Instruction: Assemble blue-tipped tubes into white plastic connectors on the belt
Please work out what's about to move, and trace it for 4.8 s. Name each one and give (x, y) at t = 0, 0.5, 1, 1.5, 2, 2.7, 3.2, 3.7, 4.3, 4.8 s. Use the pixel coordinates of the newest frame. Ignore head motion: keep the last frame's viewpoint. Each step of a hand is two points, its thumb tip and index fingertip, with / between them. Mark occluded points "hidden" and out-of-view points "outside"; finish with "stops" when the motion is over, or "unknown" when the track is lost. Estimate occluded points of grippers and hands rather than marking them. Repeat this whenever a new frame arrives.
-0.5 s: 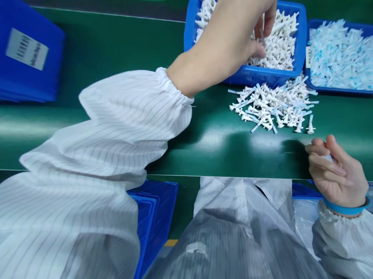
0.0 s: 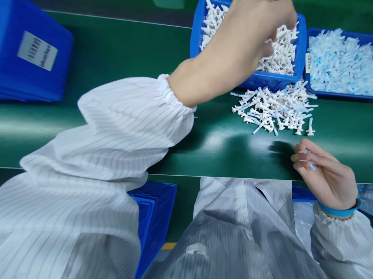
bunch of blue-tipped tubes: (309, 161) (328, 161) (320, 154) (312, 148) (322, 153) (318, 144) (317, 145) (312, 149) (307, 152) (305, 150)
left hand: (265, 42)/(282, 28) (282, 147)/(288, 149) (285, 153)/(284, 163) (284, 149)/(282, 149) (285, 147)/(285, 147) (289, 151)/(282, 147) (287, 152)/(286, 146) (287, 150)/(283, 148) (286, 151)/(283, 149) (285, 145)/(280, 150)
right hand: (308, 158)/(306, 145) (321, 148)/(317, 149) (325, 138)/(328, 153) (311, 149)/(307, 132) (323, 139)/(311, 142) (324, 136)/(317, 141) (311, 144)/(307, 142) (293, 148)/(293, 152) (289, 152)/(290, 153) (307, 152)/(310, 163)

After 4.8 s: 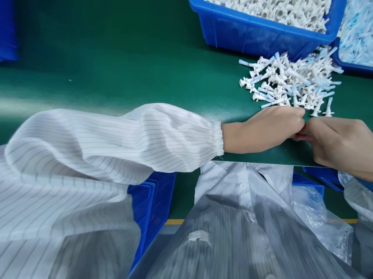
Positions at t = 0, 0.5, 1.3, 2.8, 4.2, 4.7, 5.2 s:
bunch of blue-tipped tubes: (319, 136) (317, 134) hidden hidden hidden (352, 145) (352, 140)
white plastic connector: hidden hidden (308, 138) (316, 139) hidden hidden (296, 116)
left hand: (294, 130)/(287, 136) (297, 128)/(291, 132) (303, 127)/(304, 130) (318, 142)/(323, 138) (309, 111)/(301, 115) (336, 86)/(331, 81) unknown
right hand: (321, 138)/(326, 150) (307, 134)/(306, 141) outside/(348, 125) (322, 142)/(317, 150) unknown

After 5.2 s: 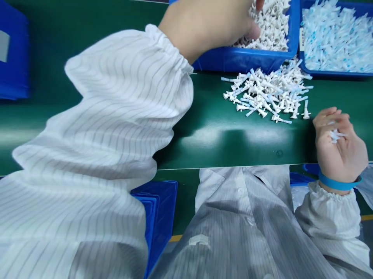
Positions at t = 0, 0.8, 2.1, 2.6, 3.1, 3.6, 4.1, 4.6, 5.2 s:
bunch of blue-tipped tubes: (336, 135) (340, 138) (301, 131) (311, 137) (303, 130) (315, 139) (321, 129) (308, 121) (298, 130)
white plastic connector: hidden hidden (272, 141) (273, 140) (275, 140) (278, 140) (279, 139) stops
right hand: (341, 118)/(328, 114) (342, 128)/(344, 110) (302, 130)/(294, 131) (315, 114)/(299, 136) (303, 136)/(292, 125) (307, 125)/(298, 118) (318, 100)/(315, 119) (306, 118)/(301, 99) (297, 123)/(289, 113)

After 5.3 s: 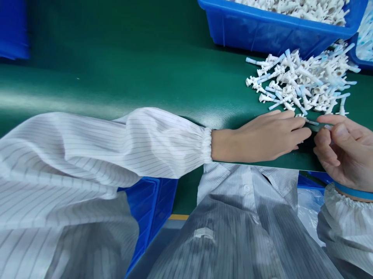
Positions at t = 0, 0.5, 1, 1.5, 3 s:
bunch of blue-tipped tubes: (328, 129) (330, 141) (323, 145) (324, 147) hidden
left hand: (295, 142)/(295, 140) (300, 148)/(287, 145) (293, 151)/(285, 144) (295, 145)/(288, 141) (296, 140)/(285, 145)
right hand: (331, 126)/(318, 118) (310, 144)/(310, 140) (304, 147)/(301, 149) (302, 148)/(301, 150) (304, 144)/(301, 150)

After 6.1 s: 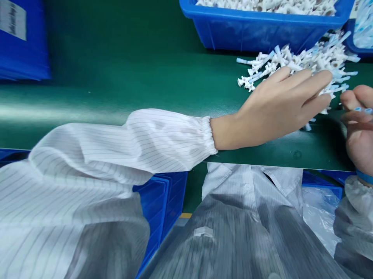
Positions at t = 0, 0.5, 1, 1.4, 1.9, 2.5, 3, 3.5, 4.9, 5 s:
bunch of blue-tipped tubes: (363, 111) (364, 118) outside outside (364, 114) (342, 121) (357, 120) (356, 118) hidden hidden
right hand: (362, 113)/(353, 90) (355, 103)/(354, 91) outside outside outside/(363, 99) (345, 119)/(337, 106) (362, 108)/(351, 102) (361, 109)/(351, 98) (339, 123)/(330, 125) (332, 125)/(325, 129)

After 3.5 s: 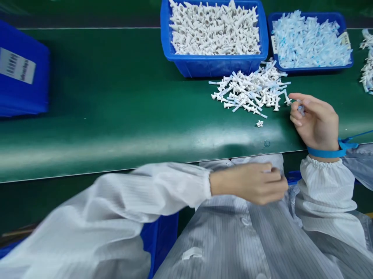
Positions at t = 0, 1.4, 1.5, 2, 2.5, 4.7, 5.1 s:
bunch of blue-tipped tubes: (301, 109) hidden hidden (285, 127) (286, 127) (309, 79) (296, 91)
left hand: (279, 190)/(277, 185) (260, 133)/(260, 123) (262, 130)/(259, 125) (270, 137)/(258, 131) (276, 139)/(261, 136) (267, 74)/(259, 25) (240, 55)/(234, 53)
right hand: (302, 102)/(293, 96) (288, 113)/(286, 118) (286, 117)/(285, 122) (269, 130)/(269, 132) (273, 133)/(270, 135) (316, 46)/(296, 86) (292, 89)/(282, 95)

